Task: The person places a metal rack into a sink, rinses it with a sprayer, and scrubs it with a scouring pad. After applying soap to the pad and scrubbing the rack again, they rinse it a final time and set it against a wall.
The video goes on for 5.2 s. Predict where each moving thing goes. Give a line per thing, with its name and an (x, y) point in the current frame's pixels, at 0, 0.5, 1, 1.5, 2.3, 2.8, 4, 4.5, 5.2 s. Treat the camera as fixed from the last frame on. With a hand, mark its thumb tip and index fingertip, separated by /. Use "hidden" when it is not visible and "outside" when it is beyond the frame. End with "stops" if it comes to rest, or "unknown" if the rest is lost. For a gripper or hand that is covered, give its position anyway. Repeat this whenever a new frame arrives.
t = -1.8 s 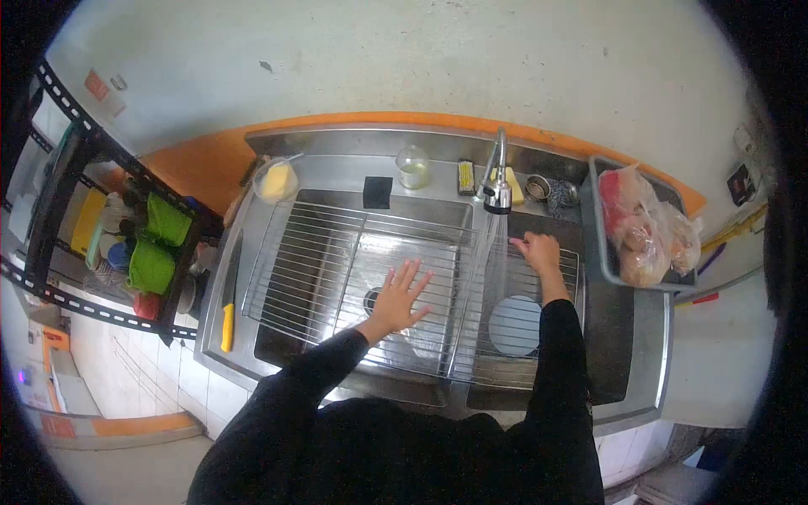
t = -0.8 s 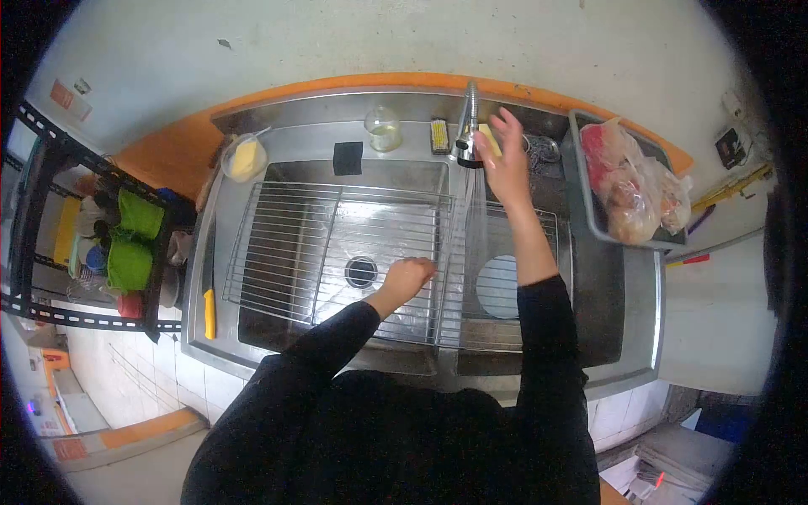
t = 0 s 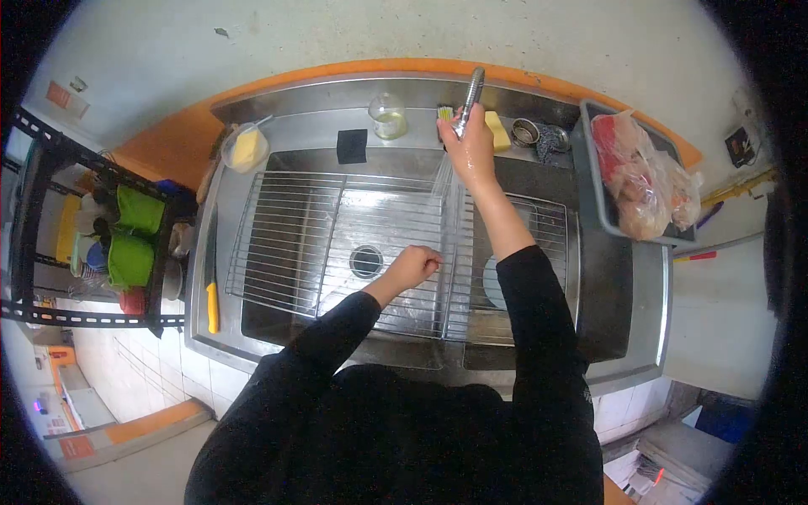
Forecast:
metal wire rack: (394, 255) (394, 255) (394, 255) (394, 255) (394, 255) (394, 255) (395, 255) (391, 257) (364, 236)
chrome faucet with flexible sprayer head: (461, 126) (444, 120) (521, 134) (438, 123) (405, 83) (418, 109) stops
left hand: (436, 264)/(440, 260) (438, 250)/(438, 242) (461, 272)/(456, 230) (454, 280)/(468, 250) (324, 241)/(311, 215) (275, 234)/(252, 221) (331, 246)/(322, 233) (338, 248)/(324, 241) (321, 245)/(299, 240)
right hand: (440, 121)/(461, 114) (427, 119)/(451, 109) (501, 146)/(507, 123) (415, 114)/(444, 108) (399, 59)/(408, 66) (407, 87)/(419, 93) (498, 145)/(500, 146) (503, 127)/(505, 133) (435, 194)/(456, 193)

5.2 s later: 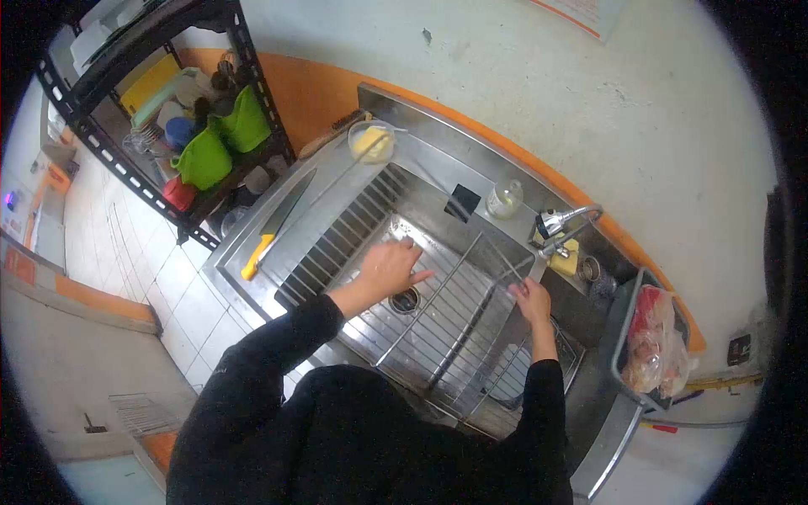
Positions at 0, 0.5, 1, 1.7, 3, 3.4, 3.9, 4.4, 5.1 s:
metal wire rack: (423, 278) (526, 183) (496, 127) (313, 138) (117, 396) outside outside outside outside
metal wire rack: (141, 413) (141, 413) (141, 413) (141, 413) (141, 413) (141, 413) (141, 413) (141, 413) (163, 412)
left hand: (429, 275)/(409, 259) (466, 160)/(417, 60) unknown
right hand: (515, 283)/(528, 291) (675, 307)/(668, 305) (617, 389)/(580, 388) (343, 393)/(348, 389) (280, 354)/(284, 350) (265, 456)/(263, 447) (293, 458)/(291, 446) (172, 432)/(171, 424) (147, 399)/(144, 393)

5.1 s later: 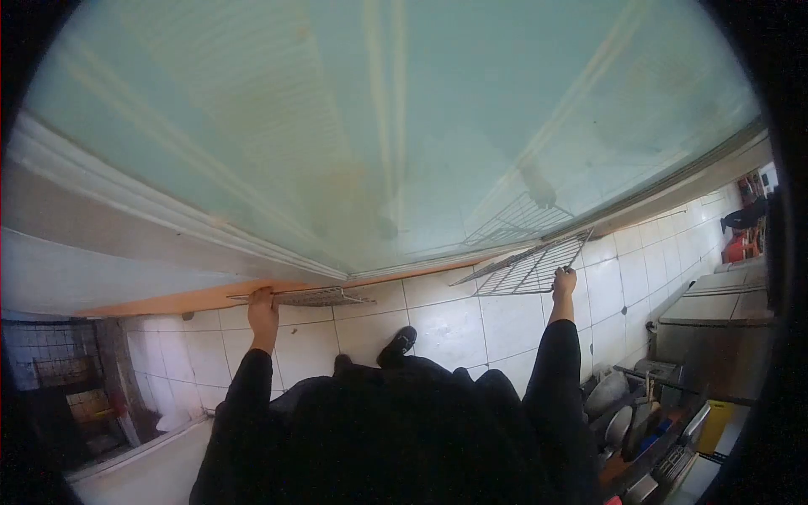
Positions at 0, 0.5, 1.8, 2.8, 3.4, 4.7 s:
metal wire rack: (307, 298) (531, 281) stops
metal wire rack: (530, 269) (545, 300) outside outside outside outside
left hand: (275, 300)/(268, 288) (296, 322)/(281, 305) (492, 489)/(496, 493) outside outside outside
right hand: (557, 266)/(563, 264) (580, 313)/(577, 312) unknown

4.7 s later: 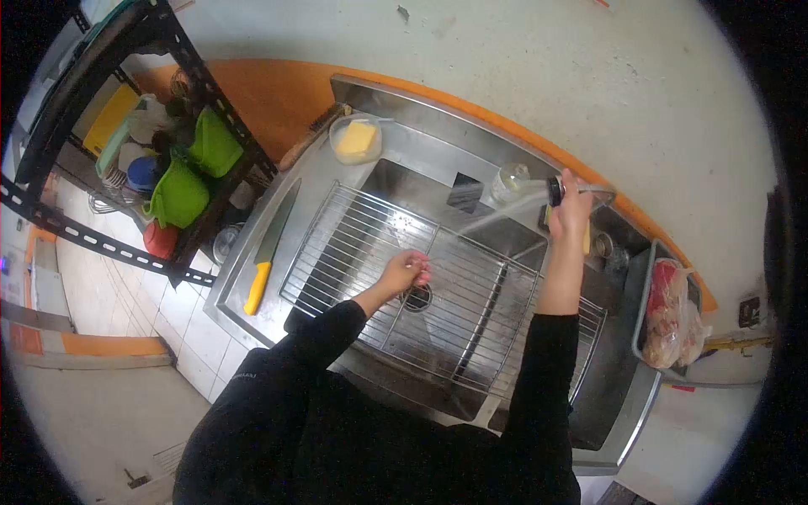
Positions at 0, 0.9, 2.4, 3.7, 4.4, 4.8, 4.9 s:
chrome faucet with flexible sprayer head: (562, 191) (581, 243) (570, 215) stops
steel wool scouring pad: (616, 260) hidden hidden (338, 137) (330, 233) (329, 234) (360, 248)
left hand: (424, 262)/(426, 258) (416, 281)/(417, 273) (443, 290)/(434, 287) (234, 274)/(231, 272) (321, 281)/(304, 236) stops
right hand: (564, 170)/(572, 174) (573, 236)/(587, 231) (597, 226)/(594, 228) (350, 144)/(348, 138) (347, 242)/(358, 237) (358, 255)/(356, 241) (378, 264)/(373, 246)

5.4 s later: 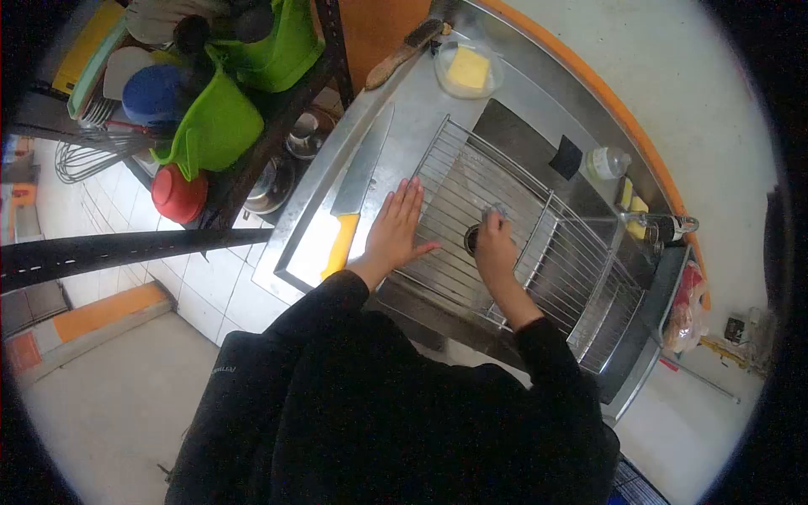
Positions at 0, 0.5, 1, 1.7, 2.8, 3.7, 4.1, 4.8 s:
steel wool scouring pad: (494, 216) (444, 183) (459, 198) (478, 211) (498, 270) (565, 346) (589, 326) (578, 330)
left hand: (438, 243)/(418, 184) (434, 240)/(414, 182) (444, 249)/(421, 186) (443, 246)/(415, 180) (435, 224)/(430, 186) (476, 298)/(491, 257) (481, 289)/(486, 245) (514, 316)/(539, 278)
right hand: (485, 233)/(491, 213) (451, 206)/(452, 185) (468, 217)/(464, 189) (482, 230)/(475, 206) (491, 281)/(497, 263) (553, 349)/(561, 340) (575, 329)/(584, 318) (577, 327)/(583, 321)

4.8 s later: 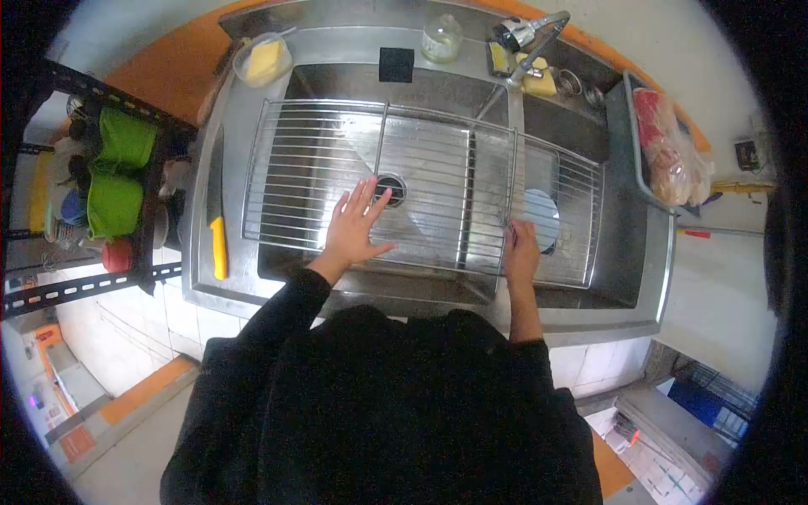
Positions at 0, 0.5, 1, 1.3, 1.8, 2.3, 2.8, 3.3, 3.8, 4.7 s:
steel wool scouring pad: (513, 229) (521, 179) (423, 142) (493, 147) (326, 97) (576, 215) (596, 208) (562, 206) (539, 206) (527, 164)
left hand: (394, 242)/(390, 188) (393, 245)/(390, 191) (390, 239)/(373, 177) (396, 241)/(364, 177) (353, 188)/(353, 181) (358, 179)/(349, 180) (362, 181)/(346, 182) (361, 179)/(346, 181) (359, 180)/(344, 182) (354, 182)/(340, 180)
right hand: (509, 226)/(514, 215) (517, 181)/(525, 172) (424, 150)/(427, 144) (480, 146)/(487, 139) (329, 110)/(330, 104) (567, 214)/(571, 210) (584, 204)/(584, 205) (570, 214)/(574, 210) (539, 216)/(547, 205) (536, 171)/(539, 160)

